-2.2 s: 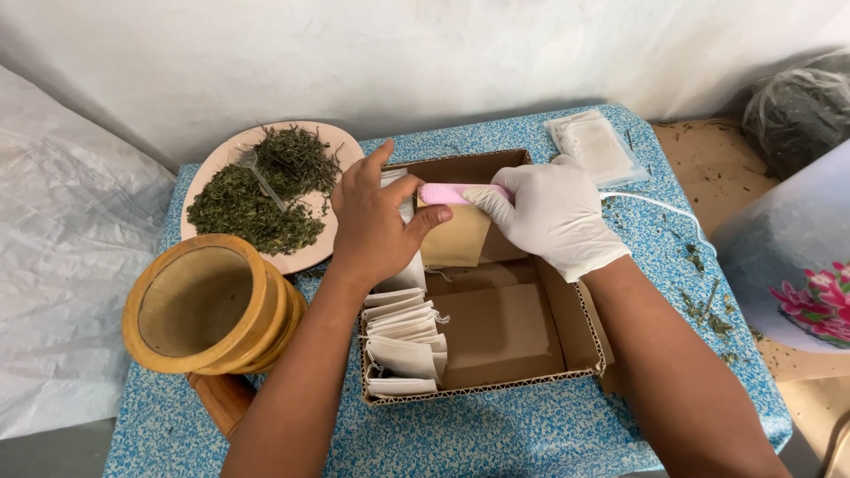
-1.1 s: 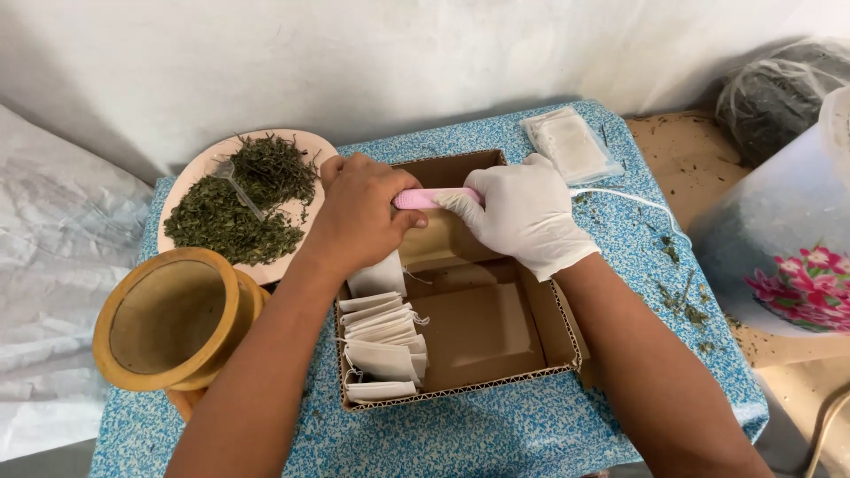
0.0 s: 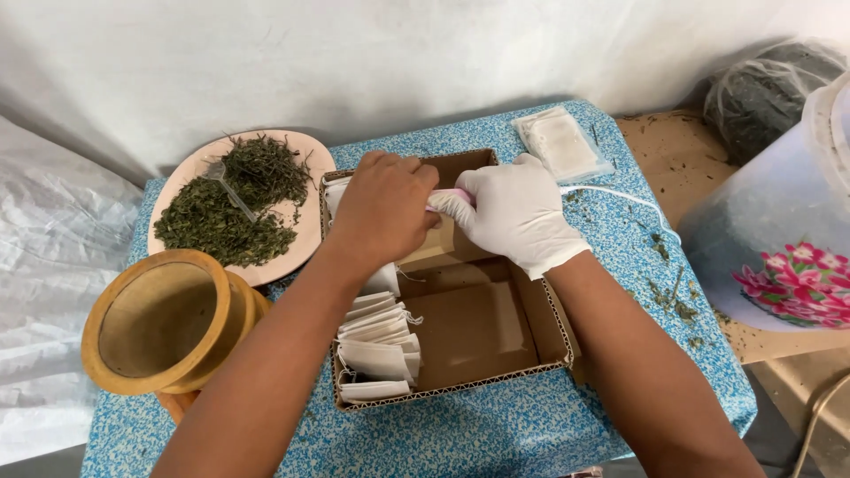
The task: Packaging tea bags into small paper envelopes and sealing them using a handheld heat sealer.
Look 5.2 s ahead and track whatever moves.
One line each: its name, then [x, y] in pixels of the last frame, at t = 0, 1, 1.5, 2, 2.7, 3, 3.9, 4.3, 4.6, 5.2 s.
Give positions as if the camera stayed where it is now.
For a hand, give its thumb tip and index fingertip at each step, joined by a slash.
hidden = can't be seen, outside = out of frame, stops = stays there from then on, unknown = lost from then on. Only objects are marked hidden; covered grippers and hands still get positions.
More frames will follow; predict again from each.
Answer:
pink handheld heat sealer: [454, 198] [440, 190] [438, 195] [428, 199] [431, 197] [432, 197] stops
small brown paper envelope: [434, 239] [424, 223] [428, 230] [422, 233] stops
left hand: [436, 221]/[428, 191] [394, 215]/[393, 161] [406, 230]/[398, 181] [406, 229]/[390, 179] [401, 226]/[385, 178] [398, 218]/[382, 177] [401, 225]/[384, 183] [401, 222]/[385, 195] [401, 227]/[385, 192] [405, 228]/[389, 174]
right hand: [441, 195]/[470, 209] [436, 202]/[469, 182] [432, 211]/[459, 184] [423, 217]/[447, 184] [429, 213]/[454, 189] [427, 212]/[455, 187] [431, 212]/[460, 189] [433, 211]/[464, 197] [429, 212]/[457, 184] [438, 217]/[463, 187]

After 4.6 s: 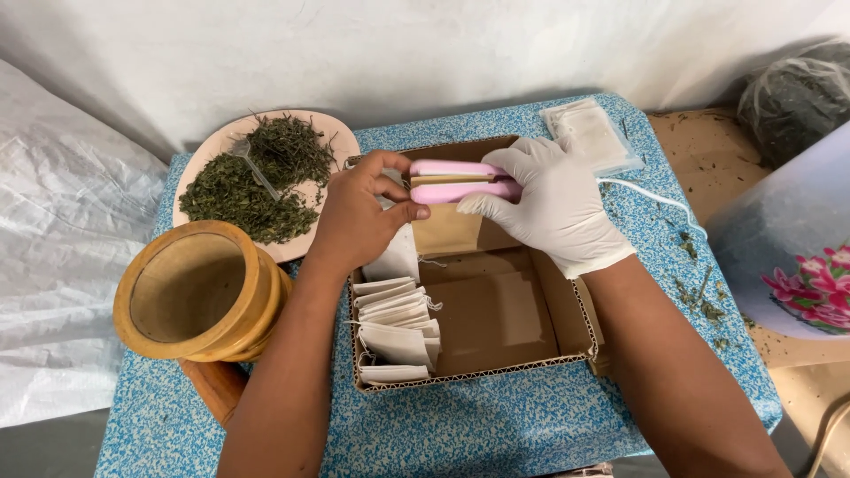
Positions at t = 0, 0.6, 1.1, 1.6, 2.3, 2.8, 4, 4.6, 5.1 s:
pink handheld heat sealer: [464, 182] [467, 186] [470, 186] [460, 185] [460, 186] [481, 170] [483, 188] stops
left hand: [429, 212]/[414, 176] [433, 214]/[420, 158] [448, 209]/[433, 172] [449, 197]/[430, 179] [450, 200]/[435, 180] [433, 211]/[430, 160] [430, 205]/[425, 162] [433, 205]/[426, 166] [437, 213]/[430, 166]
right hand: [458, 198]/[488, 171] [467, 203]/[494, 175] [465, 200]/[500, 187] [461, 204]/[463, 156] [457, 210]/[472, 184] [475, 196]/[484, 155] [479, 209]/[492, 179] [480, 206]/[494, 193] [480, 215]/[493, 186]

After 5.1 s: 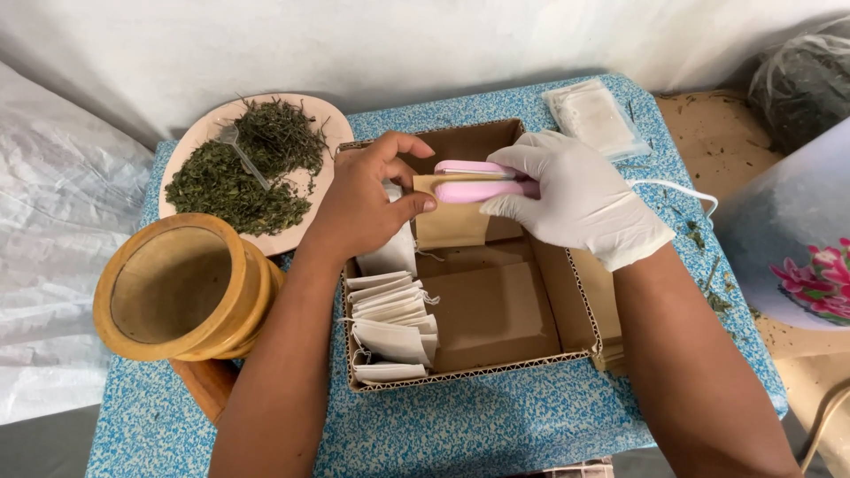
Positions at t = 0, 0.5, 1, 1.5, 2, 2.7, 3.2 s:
pink handheld heat sealer: [486, 182] [509, 190] [518, 188] [509, 186] [498, 188] [549, 185] [573, 173]
small brown paper envelope: [452, 214] [478, 216] [485, 226] [478, 227] [470, 227] [492, 225] [518, 226]
left hand: [435, 205]/[428, 155] [457, 209]/[462, 162] [503, 195]/[494, 176] [495, 202]/[493, 159] [479, 206]/[475, 177] [472, 205]/[483, 163] [489, 175]/[520, 140]
right hand: [481, 208]/[494, 177] [508, 215]/[520, 192] [511, 200]/[521, 197] [504, 196]/[524, 207] [497, 198]/[507, 211] [542, 208]/[573, 211] [562, 198]/[589, 200]

